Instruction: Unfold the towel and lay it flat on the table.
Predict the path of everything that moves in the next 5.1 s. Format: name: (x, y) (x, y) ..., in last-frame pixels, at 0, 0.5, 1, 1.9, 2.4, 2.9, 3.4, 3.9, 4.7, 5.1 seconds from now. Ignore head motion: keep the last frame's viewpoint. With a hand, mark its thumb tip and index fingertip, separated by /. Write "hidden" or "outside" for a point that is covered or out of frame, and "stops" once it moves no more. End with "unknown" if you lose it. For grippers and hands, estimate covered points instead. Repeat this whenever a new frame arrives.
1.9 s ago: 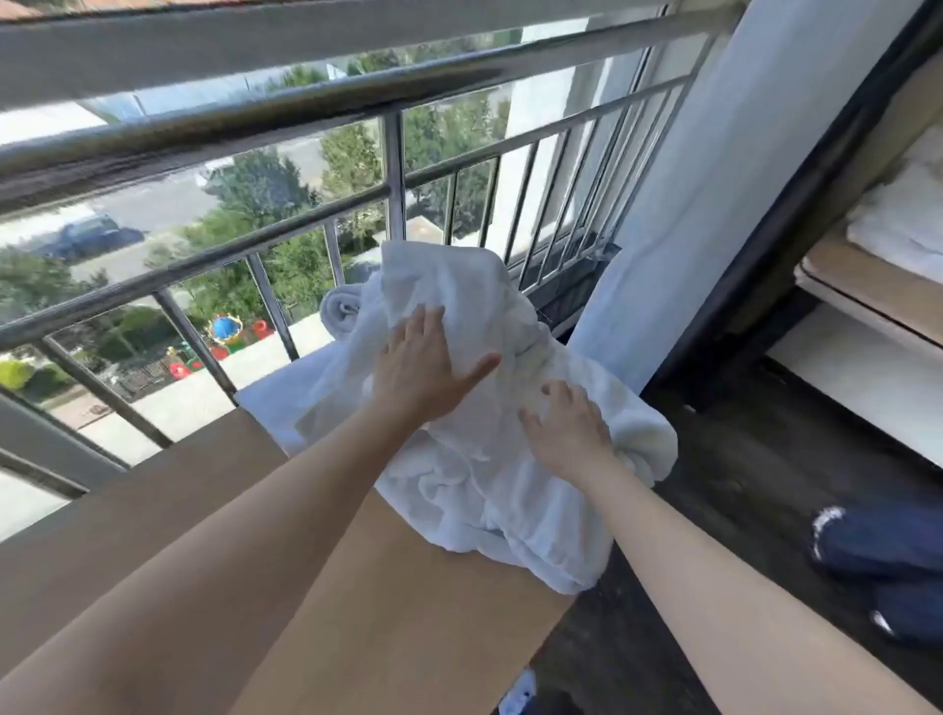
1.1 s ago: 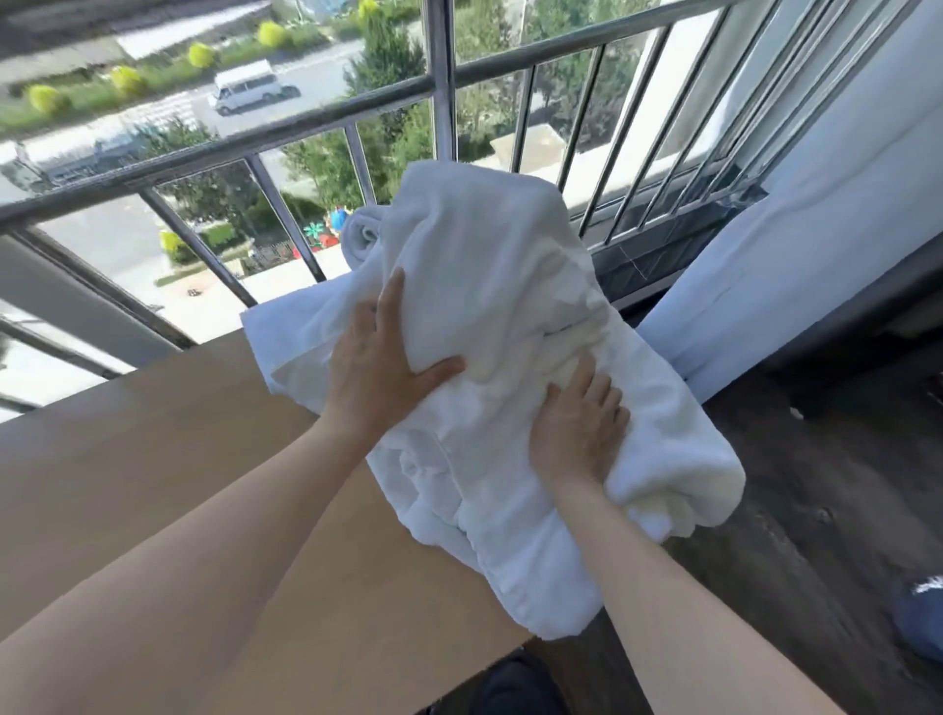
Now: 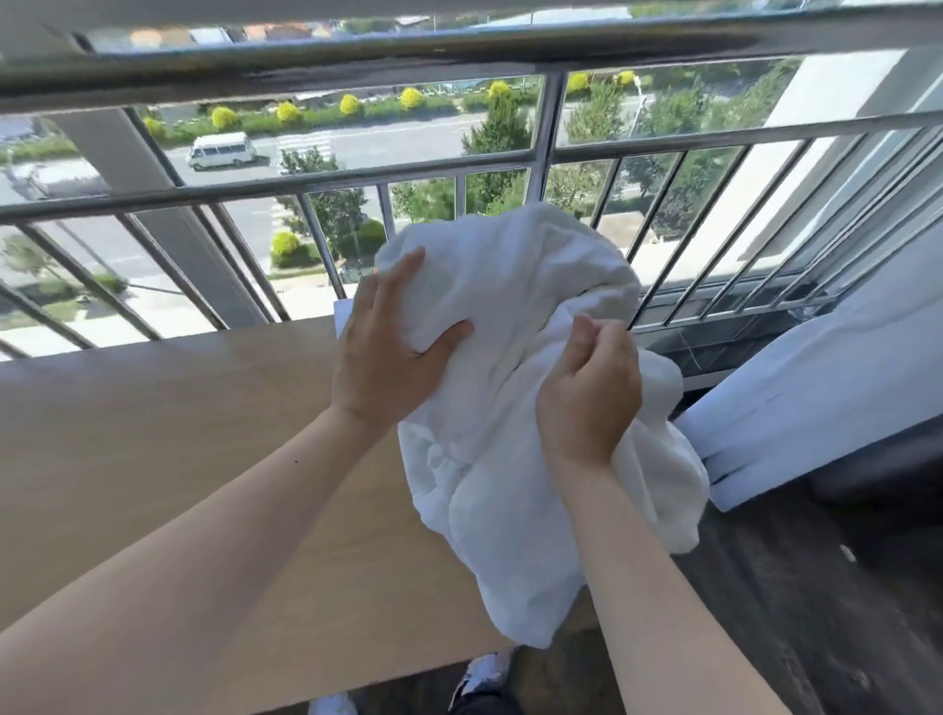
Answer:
white hotel towel: (501, 391) (70, 467) outside outside outside outside outside outside outside outside
left hand: (464, 323)/(413, 252) (6, 413)/outside outside outside outside outside outside outside outside outside
right hand: (593, 321)/(582, 338) (143, 358)/(170, 392) outside outside outside outside outside outside outside outside

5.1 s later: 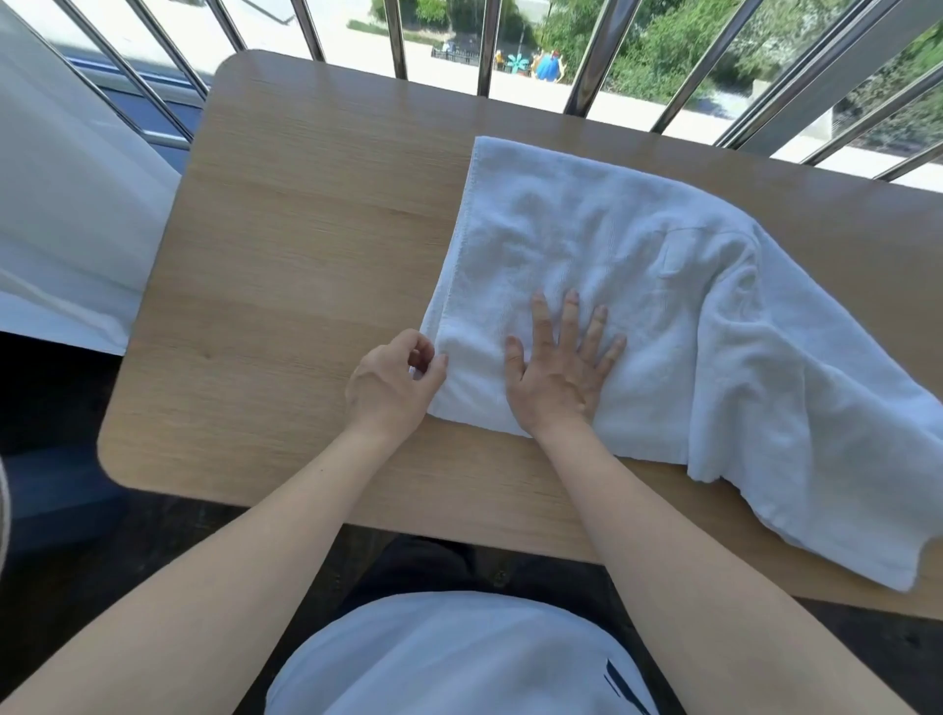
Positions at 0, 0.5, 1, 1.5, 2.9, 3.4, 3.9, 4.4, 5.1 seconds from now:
white hotel towel: (685, 346) (682, 345) (682, 342) (681, 338) (724, 333) (761, 333) (784, 335) (774, 331) (763, 328)
left hand: (440, 354)/(428, 366) (425, 350)/(415, 365) (504, 358)/(509, 322) (629, 387)/(635, 350) (813, 428)/(805, 351) (821, 420)/(779, 352) (824, 381)/(785, 328) (866, 419)/(854, 362) (860, 348)/(848, 294)
right hand: (514, 334)/(545, 293) (503, 342)/(545, 292) (540, 345)/(573, 303) (663, 382)/(680, 337) (820, 397)/(871, 359) (865, 381)/(902, 328) (903, 396)/(929, 349) (898, 371)/(933, 324) (878, 337)/(893, 292)

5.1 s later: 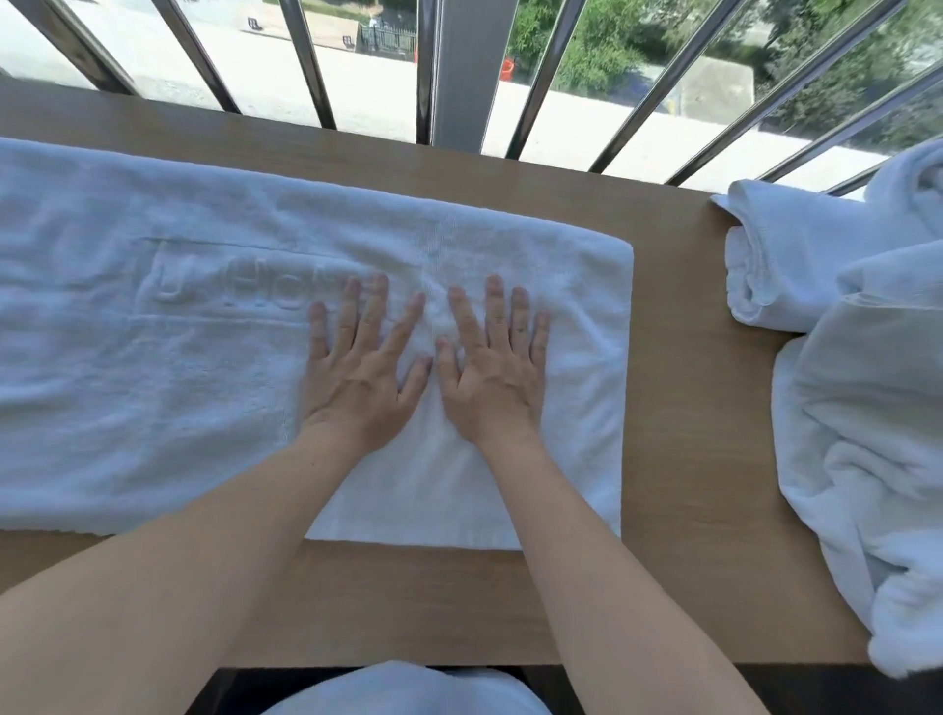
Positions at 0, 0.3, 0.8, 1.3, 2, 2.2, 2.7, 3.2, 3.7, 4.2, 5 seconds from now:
white hotel towel: (273, 346) (274, 341) (275, 344) (270, 348) (257, 358) (256, 358) (253, 359) (251, 350) (248, 342) (235, 342) (231, 343)
left hand: (423, 357)/(409, 293) (422, 359)/(408, 293) (413, 359)/(404, 294) (402, 361)/(412, 296) (385, 415)/(384, 349) (344, 431)/(342, 362) (225, 429)/(238, 370) (125, 340)/(106, 269) (173, 356)/(155, 280) (116, 327)/(130, 275) outside
right hand: (448, 342)/(465, 288) (532, 307)/(567, 266) (523, 277)/(554, 232) (470, 352)/(499, 301) (530, 442)/(571, 399) (543, 444)/(595, 411) (284, 378)/(307, 327) (255, 379)/(294, 319) (254, 383)/(288, 324) (163, 337)/(193, 283) (157, 340)/(194, 280)

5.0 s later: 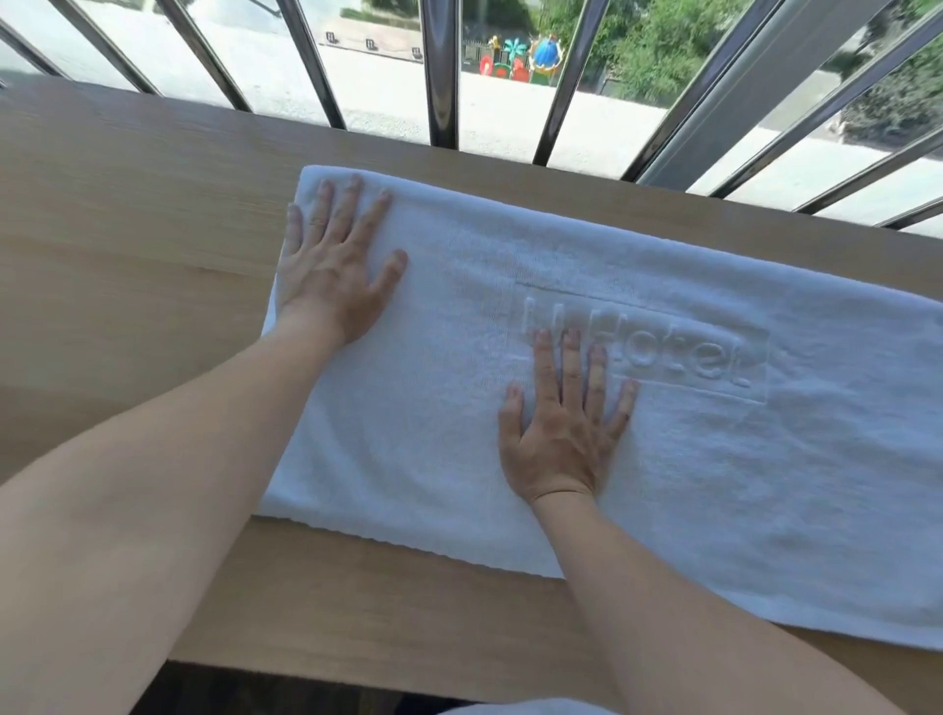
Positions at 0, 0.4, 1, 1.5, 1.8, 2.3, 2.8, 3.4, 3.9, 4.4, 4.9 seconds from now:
white hotel towel: (597, 398) (606, 406) (605, 408) (602, 411) (610, 408) (604, 405) (617, 403) (634, 401) (641, 406) (673, 422) (699, 430)
left hand: (396, 251)/(379, 190) (469, 424)/(455, 358) (397, 405)/(369, 339) (393, 415)/(376, 350) (458, 446)/(456, 371) (666, 472)/(660, 406) (798, 454)/(783, 377) (826, 459)/(842, 392) outside outside outside
right hand: (519, 389)/(554, 334) (517, 389)/(553, 333) (519, 387)/(552, 333) (523, 385)/(554, 333) (546, 389)/(568, 337) (680, 476)/(706, 421) (844, 453)/(880, 407) (914, 339)/(942, 296) outside outside outside

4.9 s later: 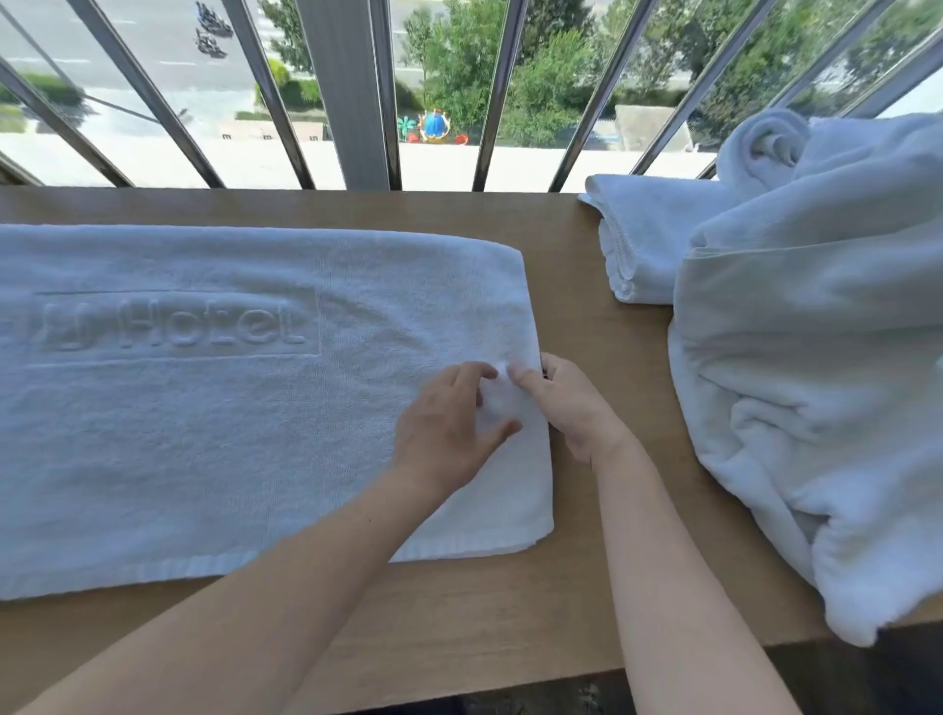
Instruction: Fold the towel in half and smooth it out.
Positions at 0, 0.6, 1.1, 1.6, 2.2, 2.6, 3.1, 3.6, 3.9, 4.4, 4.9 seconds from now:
white hotel towel: (155, 395) (158, 401) (145, 398) (66, 415) outside outside outside outside outside outside outside
left hand: (518, 414)/(492, 373) (513, 385)/(475, 385) (394, 370)/(399, 377) (190, 370)/(218, 372) outside outside outside outside outside outside outside
right hand: (508, 361)/(501, 376) (483, 431)/(457, 406) (460, 306)/(455, 261) (250, 250)/(250, 219) outside outside outside outside outside outside outside/(23, 274)

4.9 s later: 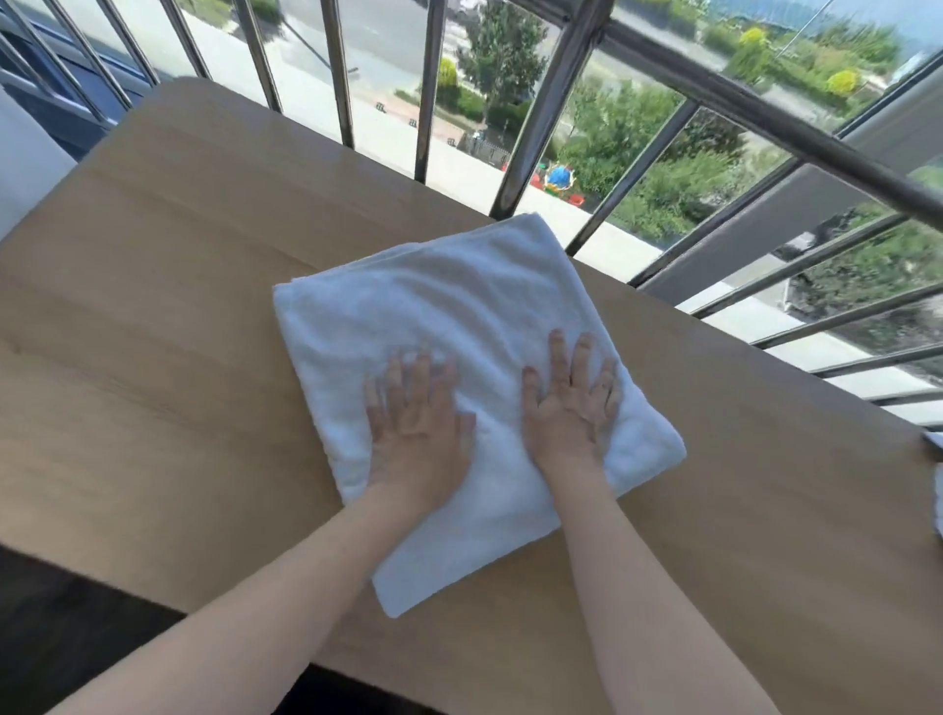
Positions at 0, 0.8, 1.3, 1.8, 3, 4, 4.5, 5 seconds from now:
white hotel towel: (469, 395) (511, 412) (513, 415) (510, 420) (511, 415) (520, 410) stops
left hand: (461, 406)/(446, 349) (503, 444)/(509, 390) (504, 438)/(507, 388) (501, 436)/(507, 386) (501, 437)/(507, 386) (506, 436)/(511, 387) (494, 436)/(506, 381) (489, 290)/(486, 246)
right hand: (534, 370)/(565, 332) (527, 434)/(534, 389) (571, 354)/(578, 308) (615, 317)/(614, 301) (655, 313)/(664, 314) (573, 421)/(595, 379) (526, 446)/(557, 405) (523, 444)/(560, 402)

